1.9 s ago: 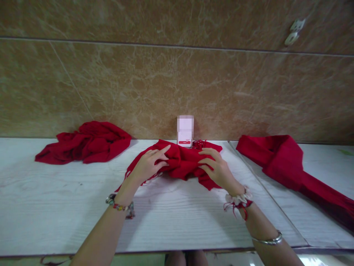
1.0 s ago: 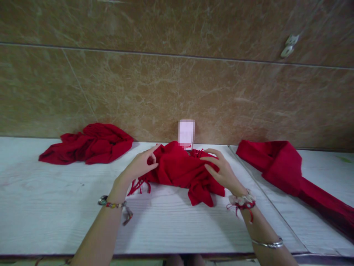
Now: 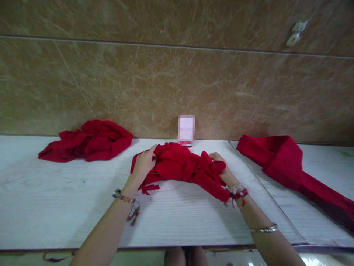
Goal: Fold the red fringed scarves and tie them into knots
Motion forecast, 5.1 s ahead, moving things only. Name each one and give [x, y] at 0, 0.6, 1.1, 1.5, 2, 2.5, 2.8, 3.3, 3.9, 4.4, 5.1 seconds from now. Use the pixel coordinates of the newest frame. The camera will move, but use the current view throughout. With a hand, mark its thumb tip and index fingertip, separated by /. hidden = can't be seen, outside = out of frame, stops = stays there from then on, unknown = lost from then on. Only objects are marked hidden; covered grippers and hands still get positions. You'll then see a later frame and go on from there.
red fringed scarf: [180, 165] [179, 168] [179, 166] [180, 162] [185, 174] [184, 173] [185, 174] [186, 173] [183, 169] [183, 170] [183, 184]
left hand: [152, 157]/[156, 145] [167, 169]/[175, 147] [167, 168]/[174, 147] [165, 157]/[169, 142] [165, 160]/[163, 136] [167, 159]/[173, 141] [174, 166]/[180, 147] [175, 166]/[184, 151] [156, 156]/[162, 141] [172, 163]/[180, 151] [157, 154]/[160, 140]
right hand: [207, 158]/[207, 162] [194, 171]/[188, 165] [192, 169]/[190, 170] [198, 164]/[197, 168] [214, 157]/[212, 161] [206, 179]/[204, 174] [203, 160]/[201, 160] [203, 163]/[198, 165] [219, 157]/[209, 155] [200, 164]/[196, 166] [218, 155]/[209, 153]

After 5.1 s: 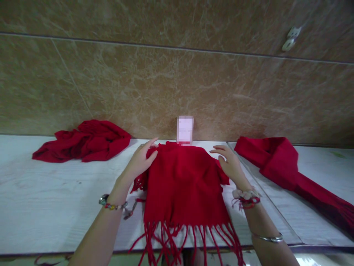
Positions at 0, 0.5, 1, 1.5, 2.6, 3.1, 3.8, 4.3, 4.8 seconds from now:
red fringed scarf: [181, 185] [179, 187] [156, 182] [136, 183] [143, 170] [144, 171] [144, 167] [146, 167] [151, 168]
left hand: [156, 154]/[159, 140] [167, 172]/[164, 156] [141, 176]/[134, 166] [111, 158]/[114, 151] [130, 170]/[133, 158] [134, 172]/[136, 162] [134, 170]/[135, 161] [139, 180]/[147, 173] [143, 165]/[155, 157]
right hand: [217, 155]/[207, 154] [192, 173]/[190, 162] [175, 194]/[176, 176] [169, 171]/[171, 161] [219, 149]/[216, 144] [202, 179]/[198, 174] [207, 177]/[200, 170] [206, 176]/[203, 180] [203, 167]/[198, 166]

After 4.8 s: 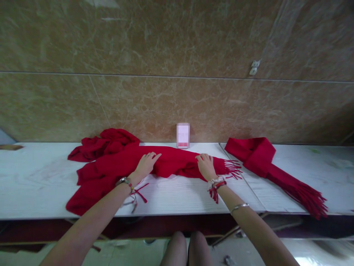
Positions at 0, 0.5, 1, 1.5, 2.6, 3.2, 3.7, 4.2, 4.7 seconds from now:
red fringed scarf: [158, 164] [149, 161] [148, 162] [146, 165] [148, 168] [151, 168] [147, 169] [151, 169] [152, 169]
left hand: [152, 162]/[160, 156] [159, 170]/[167, 167] [173, 168]/[175, 170] [175, 176]/[173, 181] [182, 167]/[182, 160] [179, 163]/[176, 156] [186, 161]/[185, 154] [185, 160]/[184, 154] [184, 160]/[187, 156]
right hand: [198, 163]/[194, 162] [199, 171]/[196, 174] [187, 178]/[186, 174] [191, 190]/[192, 179] [233, 175]/[221, 172] [207, 163]/[208, 159] [208, 151]/[209, 146] [212, 141]/[213, 137] [217, 169]/[214, 171]

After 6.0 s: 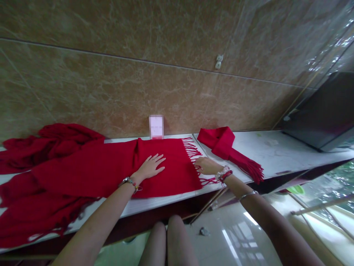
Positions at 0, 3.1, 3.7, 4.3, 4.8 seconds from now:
red fringed scarf: [113, 168] [136, 166] [113, 175] [113, 179] [117, 186]
right hand: [201, 169]/[196, 172] [142, 185]/[139, 172] [150, 176]/[146, 164] [164, 177]/[160, 165] [163, 185]/[161, 169]

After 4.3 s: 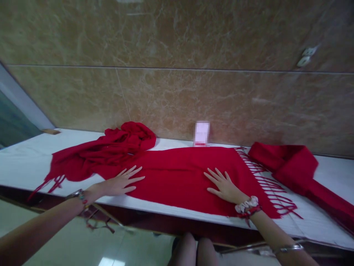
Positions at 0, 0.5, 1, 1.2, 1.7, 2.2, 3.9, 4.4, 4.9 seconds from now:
red fringed scarf: [160, 174] [163, 181] [167, 178] [169, 180] [168, 172] [165, 174] [169, 184] [168, 181] [167, 187]
left hand: [136, 186]/[145, 178] [150, 190]/[158, 178] [161, 161]/[163, 154] [172, 162]/[175, 156] [160, 160]/[164, 156] [162, 155]/[166, 152] [178, 158]/[179, 151] [176, 157]/[178, 150] [182, 166]/[182, 157]
right hand: [205, 188]/[202, 173] [205, 197]/[202, 178] [218, 177]/[219, 167] [218, 177]/[220, 166] [166, 203]/[158, 190] [167, 212]/[155, 205] unknown

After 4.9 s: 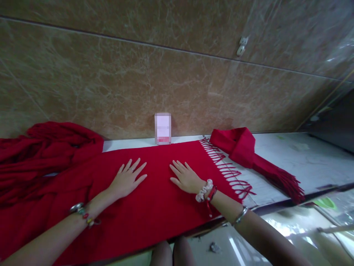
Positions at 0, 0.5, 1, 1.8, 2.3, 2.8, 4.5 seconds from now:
red fringed scarf: [122, 205] [122, 204] [124, 201] [136, 198] [139, 194] [143, 181] [144, 181]
left hand: [143, 171]/[143, 160] [142, 175]/[144, 163] [141, 175]/[143, 164] [152, 159]/[150, 150] [151, 159]/[150, 151] [184, 155]/[184, 147] [175, 156]/[173, 150]
right hand: [171, 177]/[170, 165] [201, 171]/[200, 160] [216, 175]/[212, 165] [200, 159]/[198, 153] [201, 168]/[198, 160] [230, 159]/[232, 147] unknown

